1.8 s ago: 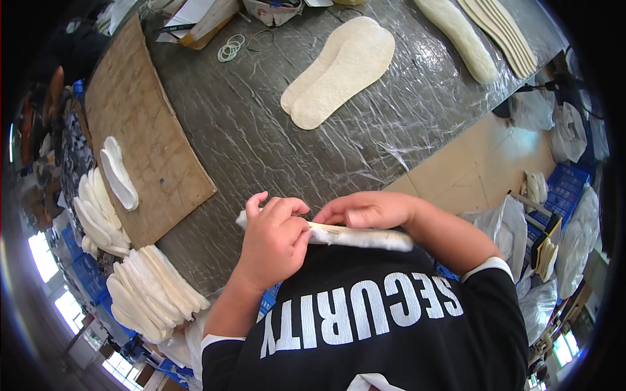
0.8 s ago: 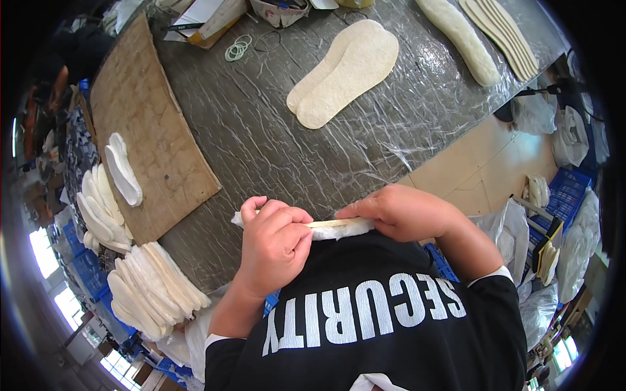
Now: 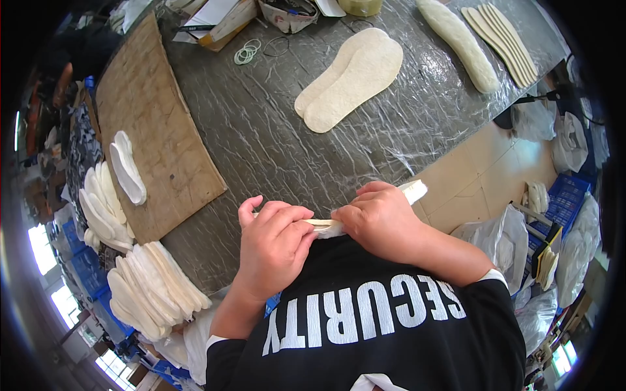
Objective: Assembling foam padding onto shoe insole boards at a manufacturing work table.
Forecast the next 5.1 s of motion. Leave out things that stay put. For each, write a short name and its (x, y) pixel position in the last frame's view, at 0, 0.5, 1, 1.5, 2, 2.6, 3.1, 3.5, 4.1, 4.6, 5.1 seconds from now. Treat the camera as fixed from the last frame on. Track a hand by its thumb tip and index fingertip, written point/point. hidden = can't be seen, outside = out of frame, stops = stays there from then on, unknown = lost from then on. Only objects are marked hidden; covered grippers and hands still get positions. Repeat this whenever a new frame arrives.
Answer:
fleece insole with cream foam backing: (330, 227) (331, 230) (331, 236) (329, 239) (328, 239) (330, 243) (333, 243) (334, 249) (331, 250) (337, 251) (330, 248)
left hand: (310, 235)/(307, 232) (311, 233)/(309, 236) (315, 244)/(313, 241) (312, 242)/(310, 239) (318, 248)/(307, 240) (310, 240)/(308, 237) (315, 246)/(313, 246) (316, 242)/(309, 242) (316, 250)/(310, 247) (321, 255)/(321, 253) (308, 248)/(306, 251)
right hand: (346, 228)/(352, 225) (351, 234)/(344, 221) (339, 243)/(340, 231) (343, 245)/(338, 233) (338, 244)/(336, 233) (339, 245)/(348, 239) (341, 241)/(349, 235) (343, 248)/(349, 241) (335, 262)/(340, 242) (338, 253)/(333, 236) (332, 259)/(330, 233)

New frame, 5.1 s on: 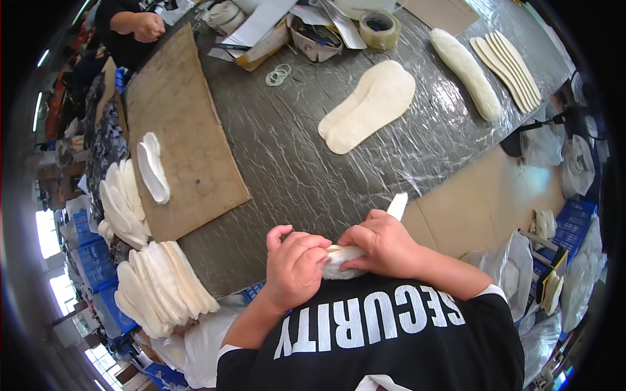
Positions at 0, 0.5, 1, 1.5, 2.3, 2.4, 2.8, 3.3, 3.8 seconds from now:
fleece insole with cream foam backing: (344, 257) (352, 258) (350, 255) (345, 254) (346, 243) (347, 242) (351, 243) (351, 239) (347, 245)
left hand: (325, 256)/(323, 257) (332, 255)/(328, 258) (339, 258)/(329, 251) (304, 246)/(297, 238) (320, 243)/(316, 240) (320, 241)/(316, 239) (320, 242)/(321, 240) (330, 245)/(328, 244) (322, 236)/(314, 234)
right hand: (345, 268)/(345, 244) (353, 266)/(357, 251) (355, 259)/(357, 250) (360, 253)/(360, 248) (357, 248)/(364, 240) (358, 245)/(366, 238) (359, 244)/(367, 237) (355, 242)/(364, 235) (357, 247)/(357, 238)

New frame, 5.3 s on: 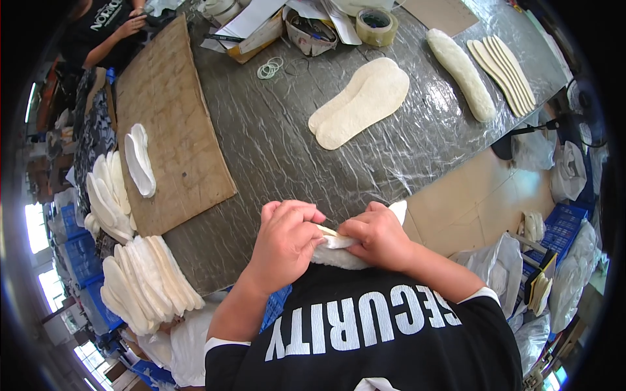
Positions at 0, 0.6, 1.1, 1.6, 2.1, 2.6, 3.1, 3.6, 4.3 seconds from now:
left hand: (318, 241)/(315, 239) (323, 244)/(320, 242) (320, 249)/(317, 246) (321, 252)/(318, 252) (309, 252)/(308, 245) (311, 248)/(308, 243) (313, 243)/(309, 241) (308, 245)/(305, 243) (318, 254)/(311, 245)
right hand: (347, 247)/(344, 237) (335, 252)/(341, 239) (340, 254)/(345, 246) (338, 260)/(342, 245) (340, 254)/(344, 246) (340, 254)/(344, 245) (339, 249)/(345, 241) (339, 256)/(340, 245) (350, 251)/(340, 241)

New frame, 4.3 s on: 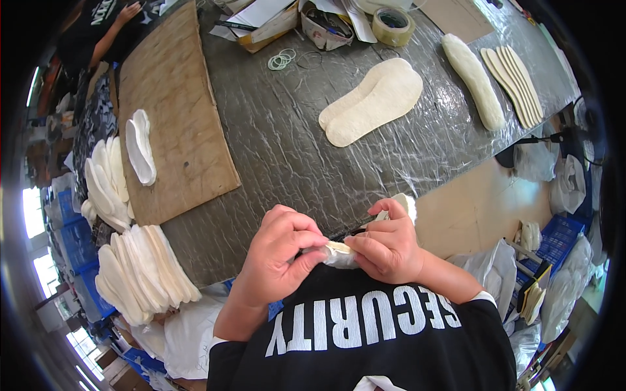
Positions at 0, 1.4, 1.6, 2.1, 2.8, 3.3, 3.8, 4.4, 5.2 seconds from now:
fleece insole with cream foam backing: (347, 253) (311, 218) (301, 215) (313, 199) (317, 205) (319, 203) (320, 193) (335, 200) (331, 194)
left hand: (326, 256)/(320, 246) (274, 230)/(269, 219) (252, 219)/(247, 214) (313, 217)/(291, 184) (300, 222)/(274, 176) (304, 223)/(301, 186) (288, 208)/(295, 187) (299, 215)/(299, 200) (343, 219)/(322, 176)
right hand: (356, 253)/(347, 242) (307, 239)/(307, 203) (317, 223)/(317, 189) (309, 240)/(302, 195) (350, 233)/(336, 205) (363, 228)/(348, 210) (368, 206)/(359, 192) (374, 190)/(372, 180) (375, 186)/(382, 155)

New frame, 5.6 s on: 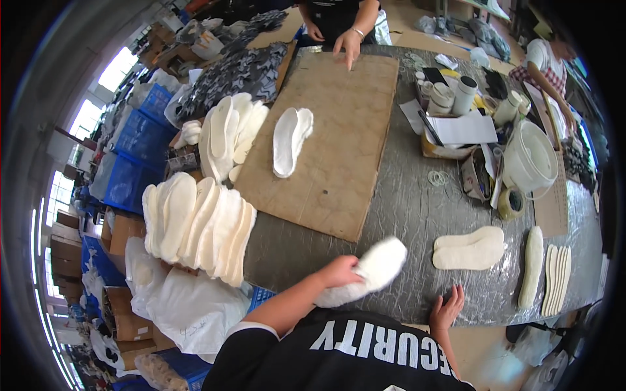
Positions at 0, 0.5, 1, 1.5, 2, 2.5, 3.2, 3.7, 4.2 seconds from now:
fleece insole with cream foam backing: (364, 274) (246, 130) (264, 139) (238, 126) (224, 129) (224, 129) hidden hidden hidden
white fleece insole layer: (287, 143) (287, 143) (287, 143) (287, 143) (287, 143) (291, 141) (301, 156) (296, 158) (271, 167)
white fleece insole layer: (300, 136) (300, 136) (300, 136) (300, 136) (300, 136) (300, 136) (300, 136) (316, 160) (343, 195)
left hand: (362, 281)/(357, 267) (267, 142)/(259, 140) (275, 149)/(254, 146) (225, 130)/(229, 136) (196, 129)/(197, 136) (303, 161)/(282, 147) (304, 182)/(290, 173) (309, 199)/(306, 194) (236, 148)/(240, 146)
right hand: (440, 298)/(455, 287) (442, 302)/(456, 292) (445, 304)/(457, 294) (449, 307)/(463, 297) (449, 304)/(463, 297) (462, 291)/(474, 286) (333, 195)/(337, 190) (320, 193)/(321, 192) (370, 232)/(373, 233)

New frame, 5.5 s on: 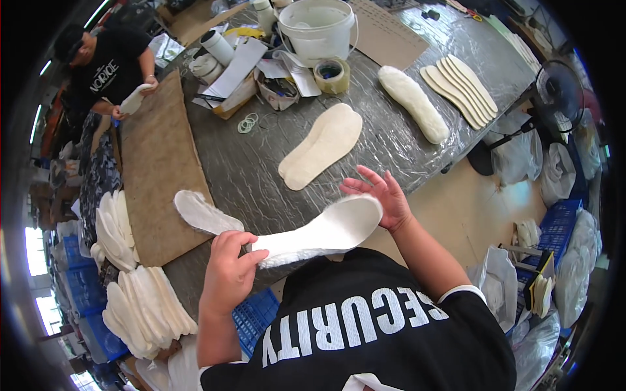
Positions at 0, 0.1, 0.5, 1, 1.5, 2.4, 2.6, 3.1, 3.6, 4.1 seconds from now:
white fleece insole layer: (313, 235) (310, 230) (308, 240) (319, 218) stops
cream foam insole: (325, 150) (325, 150) (325, 150) (325, 150) (325, 150) (325, 150) (325, 150) (330, 149) (322, 149) (308, 173)
left hand: (255, 266)/(265, 256) (260, 260)/(269, 249) (264, 271)/(270, 261) (264, 270)/(266, 257) (239, 222)/(236, 219) (224, 187)/(216, 187) (277, 193)/(269, 182) (324, 173)/(309, 154) (313, 162)/(309, 147) (287, 194)/(291, 187)
right hand: (381, 174)/(355, 168) (372, 180)/(355, 168) (358, 222)/(352, 205) (366, 192)/(365, 190) (367, 191)/(364, 185) (385, 185)/(381, 185) (372, 186)/(369, 182) (367, 185)/(366, 183) (325, 131)/(327, 130) (321, 135)/(321, 126)

